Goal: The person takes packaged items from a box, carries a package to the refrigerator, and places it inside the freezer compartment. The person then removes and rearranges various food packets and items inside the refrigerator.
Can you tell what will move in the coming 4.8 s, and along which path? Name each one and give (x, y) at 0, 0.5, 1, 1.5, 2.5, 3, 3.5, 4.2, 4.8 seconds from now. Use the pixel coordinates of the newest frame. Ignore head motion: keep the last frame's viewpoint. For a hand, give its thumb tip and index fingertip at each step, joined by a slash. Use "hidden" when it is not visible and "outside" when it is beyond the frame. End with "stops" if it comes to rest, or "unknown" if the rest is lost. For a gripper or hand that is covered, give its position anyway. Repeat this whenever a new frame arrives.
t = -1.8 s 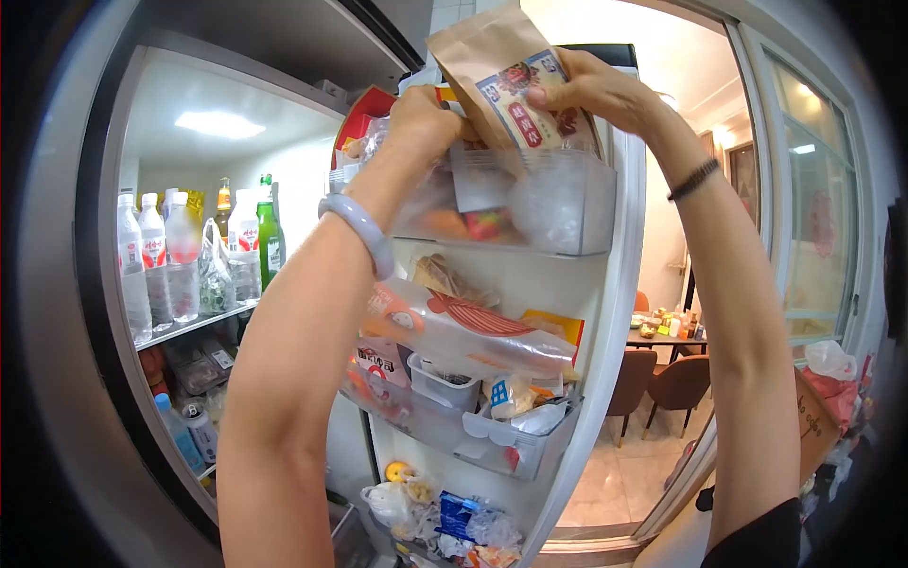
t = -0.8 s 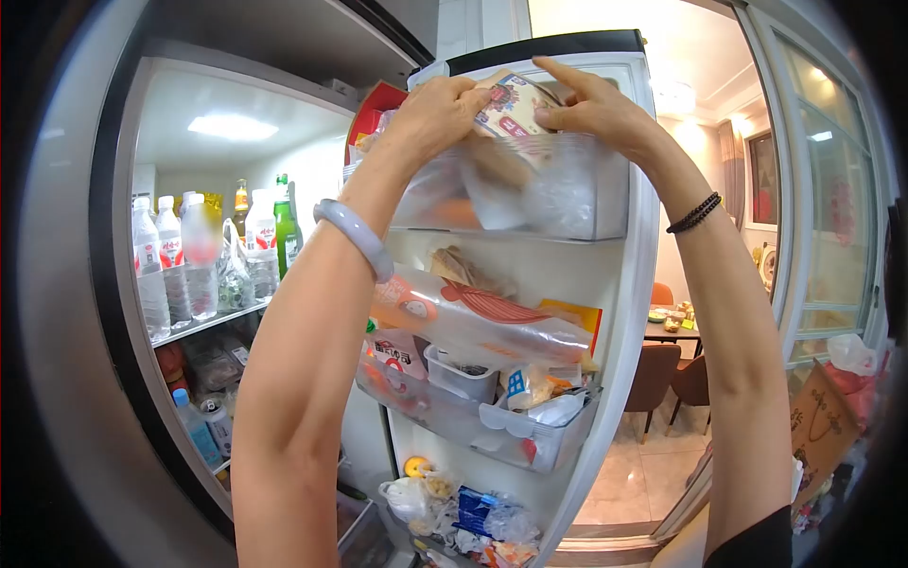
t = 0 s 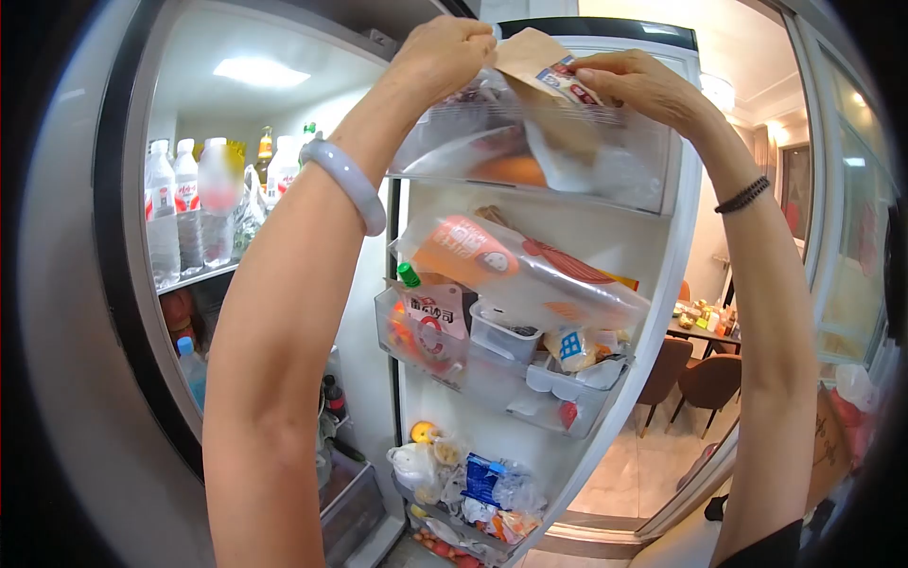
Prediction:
brown paper pouch with printed label: (559, 85) (541, 79) (510, 50) (607, 57) stops
white and pink flour mix packet: (468, 145) (468, 145) (468, 145) (468, 145) (482, 140) (465, 122) (462, 117) (469, 112) (466, 121)
clear plastic bag of dark red dried food: hidden (463, 94) (448, 100) (458, 90) (547, 105) (477, 55) stops
left hand: (488, 49)/(489, 53) (414, 163)/(420, 149) (396, 114)/(409, 105) (410, 93)/(424, 82) (533, 90)/(525, 103) (464, 54)/(459, 73) (473, 81)/(465, 78) (458, 80)/(455, 80) (456, 96)/(457, 93)
right hand: (579, 79)/(576, 77) (583, 78)/(576, 67) (488, 100)/(489, 93) (502, 96)/(514, 84) (515, 51)/(522, 53) (497, 101)/(492, 85) (497, 96)/(502, 82) (520, 89)/(509, 71) (504, 88)/(518, 87)

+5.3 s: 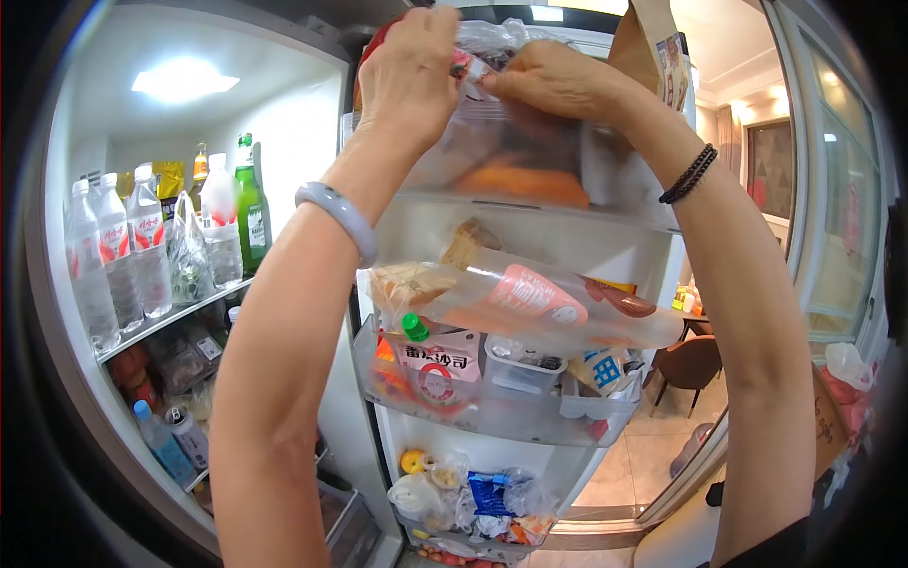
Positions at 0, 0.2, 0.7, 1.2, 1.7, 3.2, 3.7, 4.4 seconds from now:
orange and white coating mix packet: (522, 185) (522, 185) (522, 185) (522, 185) (522, 185) (485, 140) (479, 141) (486, 133)
white and pink flour mix packet: (468, 116) (453, 130) (437, 92) stops
clear plastic bag of dark red dried food: (495, 45) (509, 65) (523, 38) (523, 38) (523, 38) (518, 32) (491, 34) (492, 35)
left hand: (454, 63)/(449, 41) (462, 83)/(467, 74) (542, 146)/(534, 133) (551, 171)/(533, 154) (566, 151)/(573, 134) (499, 100)/(496, 85) (496, 94)/(489, 92) (494, 78)/(482, 82)
right hand: (490, 87)/(513, 96) (519, 42)/(520, 46) (722, 104)/(718, 85) (695, 111)/(669, 101) (697, 115)/(673, 103) (699, 118)/(672, 122) (628, 103)/(588, 67) (559, 48)/(536, 38)

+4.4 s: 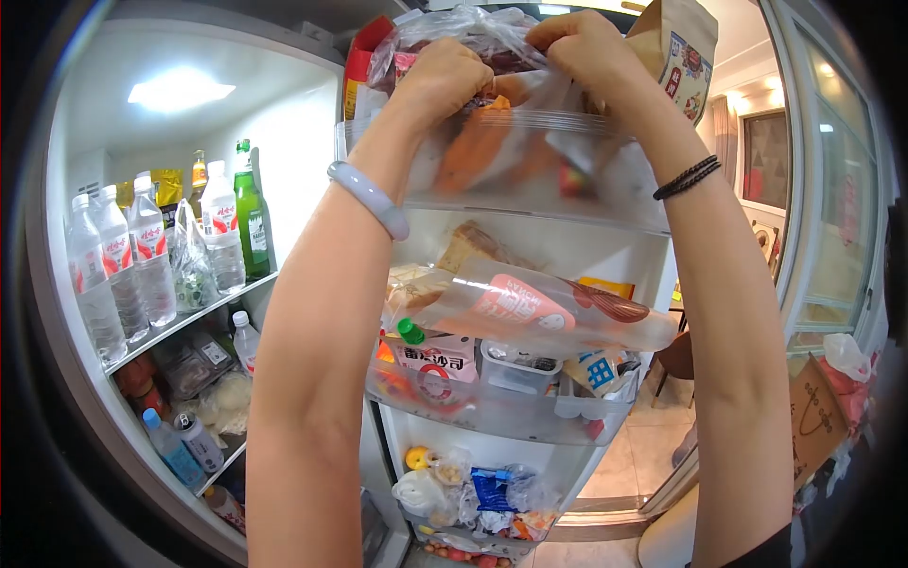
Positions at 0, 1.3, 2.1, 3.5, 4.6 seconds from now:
brown paper pouch with printed label: (672, 64) (672, 64) (672, 64) (585, 79) (605, 87)
orange and white coating mix packet: (480, 139) (492, 130) (491, 132) (513, 166) (525, 171)
clear plastic bag of dark red dried food: (482, 43) (502, 37) (509, 47) stops
left hand: (486, 84)/(475, 88) (492, 92)/(486, 86) (471, 56)/(474, 64) (498, 96)/(490, 100) (417, 55)/(414, 45)
right hand: (551, 52)/(529, 41) (559, 45)/(552, 41) (528, 87)/(519, 102) (638, 72)/(636, 70) (662, 87)/(641, 79)

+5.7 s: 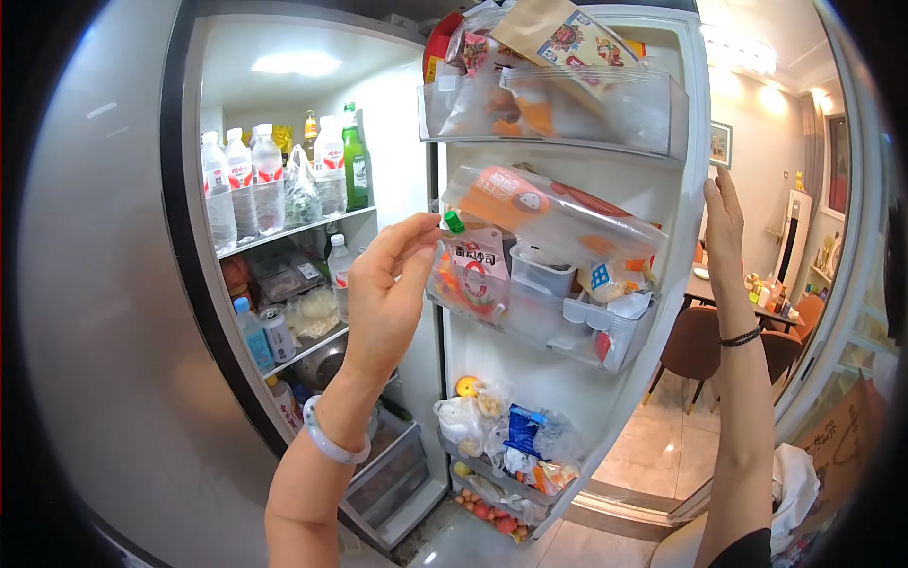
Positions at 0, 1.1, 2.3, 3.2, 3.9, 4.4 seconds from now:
brown paper pouch with printed label: (573, 51) (620, 26) (630, 21) stops
orange and white coating mix packet: (528, 105) (528, 105) (528, 105) (540, 97) (523, 73) (523, 44)
clear plastic bag of dark red dried food: (485, 34) (520, 41) (543, 36) (535, 37) (533, 24) (520, 0)
left hand: (428, 251)/(435, 218) (433, 85)/(438, 64) (526, 52)/(534, 40) (514, 72)/(513, 67) (507, 34)/(499, 35) (494, 15)/(490, 16)
right hand: (713, 184)/(719, 170) (588, 32)/(590, 32) (575, 44)/(578, 40) (578, 57)/(577, 65) (557, 42)/(536, 31) (569, 38)/(567, 35)

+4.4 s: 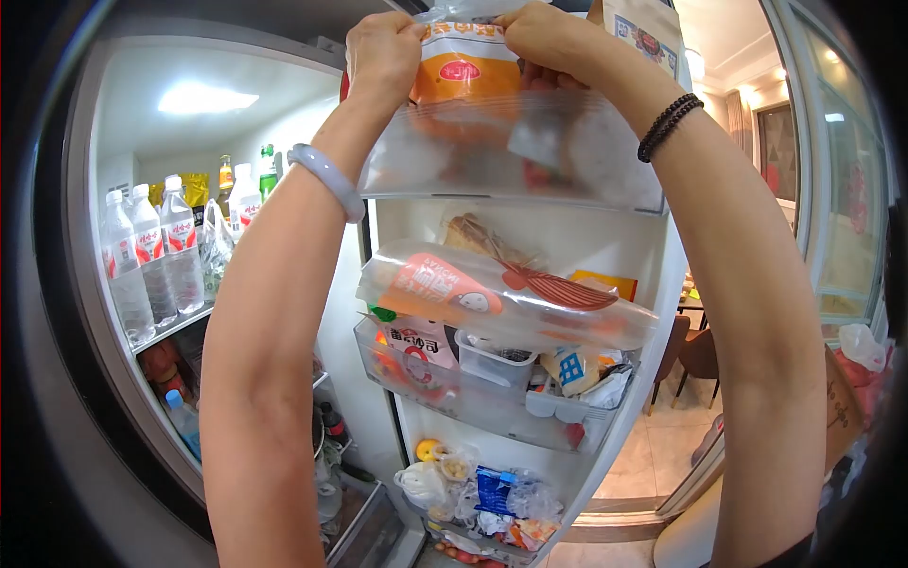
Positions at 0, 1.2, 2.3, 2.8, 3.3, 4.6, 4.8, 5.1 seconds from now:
orange and white coating mix packet: (465, 65) (257, 526) outside (375, 544) (387, 504) (387, 492) (390, 486) (404, 489)
small yellow and white packet: (542, 128) hidden hidden hidden hidden hidden (531, 96) (531, 96)
left hand: (425, 29)/(421, 32) (168, 464)/(177, 462) outside outside/(339, 561) outside/(367, 550) (374, 540)/(366, 514) (359, 529)/(366, 502) (256, 473)/(268, 447)
right hand: (519, 56)/(516, 53) outside/(322, 553) (380, 529)/(353, 514) outside/(408, 549) (430, 554)/(407, 523) (423, 461)/(396, 455) (425, 455)/(404, 455) (433, 459)/(415, 452)

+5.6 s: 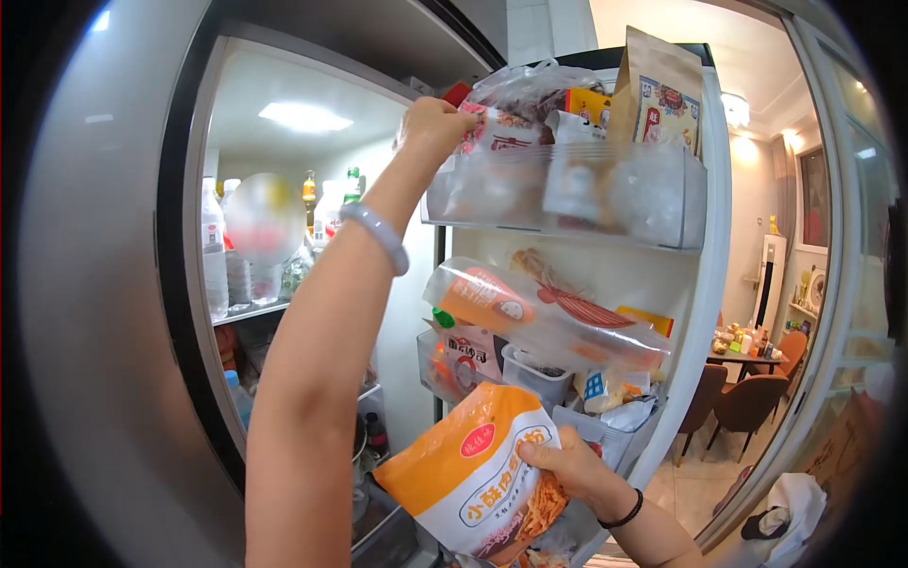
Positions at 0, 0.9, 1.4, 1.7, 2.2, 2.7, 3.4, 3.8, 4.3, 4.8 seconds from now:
orange and white coating mix packet: (482, 483) (490, 466) (489, 466) (491, 471) (490, 465) (486, 461) (487, 462) (490, 459) (493, 451) (492, 437)
white and pink flour mix packet: (504, 159) (497, 144) (498, 145) (498, 163) (501, 168) (498, 165) (502, 160) (524, 157) (514, 170) (514, 170)
left hand: (471, 117)/(462, 119) (447, 92)/(447, 96) (450, 92)/(450, 91) (464, 101)/(466, 107) (486, 143)/(484, 125) (478, 127)/(488, 111) (469, 103)/(471, 95) (501, 113)/(493, 115) (402, 114)/(404, 101) (362, 282)/(371, 257)
right hand: (519, 447)/(504, 442) (524, 439)/(509, 439) (526, 438)/(511, 435) (527, 438)/(513, 436) (526, 436)/(511, 434) (524, 436)/(508, 431) (522, 438)/(508, 431) (523, 436)/(512, 424) (528, 423)/(518, 412) (535, 415)/(525, 411)

